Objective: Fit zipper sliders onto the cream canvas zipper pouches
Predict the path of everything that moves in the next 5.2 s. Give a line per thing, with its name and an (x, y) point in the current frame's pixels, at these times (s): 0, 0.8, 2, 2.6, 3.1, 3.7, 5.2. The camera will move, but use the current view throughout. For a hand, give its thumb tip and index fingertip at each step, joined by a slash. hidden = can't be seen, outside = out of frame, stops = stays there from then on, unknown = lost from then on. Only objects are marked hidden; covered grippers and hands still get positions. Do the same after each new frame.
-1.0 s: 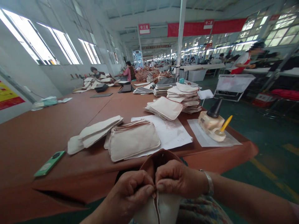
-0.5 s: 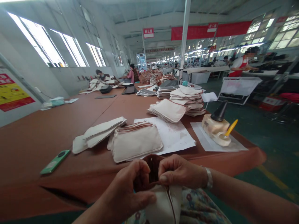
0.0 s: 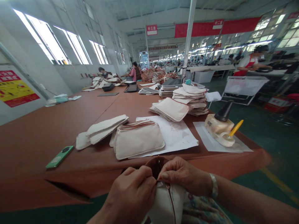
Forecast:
cream canvas zipper pouch: (166, 202) (165, 208) (169, 209) (162, 212) (164, 215) (164, 210) (145, 138)
left hand: (153, 182)/(155, 189) (150, 181)/(153, 192) (153, 196)/(159, 197) (160, 185)/(151, 202) (163, 200)/(154, 212) (163, 188)/(153, 204) (124, 151)/(120, 141)
right hand: (162, 179)/(162, 185) (167, 196)/(163, 193) (165, 201)/(162, 198) (169, 205)/(166, 198) (168, 198)/(168, 201) (169, 195)/(170, 194) (168, 111)/(166, 111)

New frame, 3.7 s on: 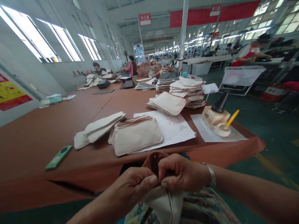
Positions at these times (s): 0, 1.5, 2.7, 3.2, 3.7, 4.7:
cream canvas zipper pouch: (163, 200) (142, 134) (172, 92) stops
cream canvas zipper pouch: (138, 136) hidden (135, 142) hidden hidden (149, 183)
left hand: (159, 181)/(150, 196) (119, 148)/(112, 138) (144, 128)/(144, 129) unknown
right hand: (165, 187)/(167, 186) (162, 105)/(161, 105) (150, 126)/(149, 126) unknown

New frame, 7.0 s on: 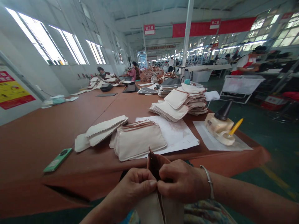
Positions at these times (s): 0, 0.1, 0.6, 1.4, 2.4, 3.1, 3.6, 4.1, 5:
cream canvas zipper pouch: (159, 205) (159, 206) (166, 202) (165, 198) (171, 202) (165, 209) (166, 206) (175, 194) (153, 200)
left hand: (159, 185)/(153, 193) (161, 189)/(155, 196) (160, 189)/(155, 197) (150, 183)/(155, 183) (153, 190)/(158, 182) (164, 186)/(156, 200) (151, 199)/(154, 198) (158, 195)/(142, 199) (156, 195)/(154, 189)
right hand: (164, 190)/(165, 190) (168, 195)/(166, 193) (165, 185)/(169, 192) (163, 175)/(162, 185) (166, 181)/(163, 187) (168, 190)/(167, 192) (169, 184)/(170, 190) (174, 164)/(168, 159) (161, 187)/(161, 181)

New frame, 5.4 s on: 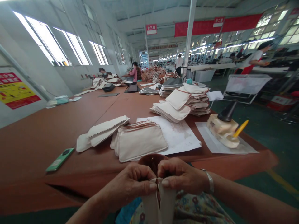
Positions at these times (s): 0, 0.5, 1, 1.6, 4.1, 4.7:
cream canvas zipper pouch: (159, 202) (161, 200) (162, 205) (165, 210) hidden (173, 107)
cream canvas zipper pouch: (143, 142) (143, 142) (143, 142) (143, 142) (141, 143) (157, 164)
left hand: (159, 187)/(156, 194) (158, 179)/(153, 185) (163, 181)/(158, 191) (165, 194)/(159, 200) (151, 128)/(151, 127) (145, 153)/(144, 159)
right hand: (163, 187)/(164, 185) (159, 180)/(159, 178) (169, 191)/(164, 188) (168, 196)/(176, 198) unknown

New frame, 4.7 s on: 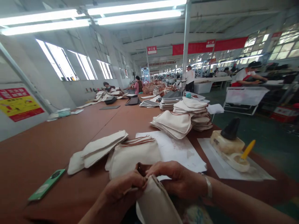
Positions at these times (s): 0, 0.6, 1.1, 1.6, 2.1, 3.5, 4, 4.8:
cream canvas zipper pouch: (156, 202) outside outside outside outside outside outside outside
left hand: (142, 190)/(141, 197) outside/(132, 208) outside outside (164, 220)/outside outside outside (154, 222)/outside
right hand: (159, 187)/(151, 183) (147, 222)/outside outside outside (159, 223)/outside (181, 212)/(173, 215) outside outside

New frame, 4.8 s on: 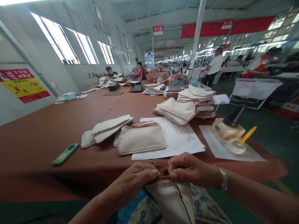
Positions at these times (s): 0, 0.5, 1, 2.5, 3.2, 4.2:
cream canvas zipper pouch: (172, 199) (177, 204) (180, 200) (180, 212) (181, 213) (172, 194)
left hand: (159, 173)/(157, 189) (166, 191)/(161, 195) (168, 182)/(162, 177) (170, 180)/(163, 198) (166, 194)/(164, 195) (158, 201)/(156, 199)
right hand: (173, 178)/(175, 182) (172, 182)/(173, 185) (175, 173)/(176, 178) (179, 202)/(176, 193) (171, 192)/(173, 189) (185, 159)/(181, 150)

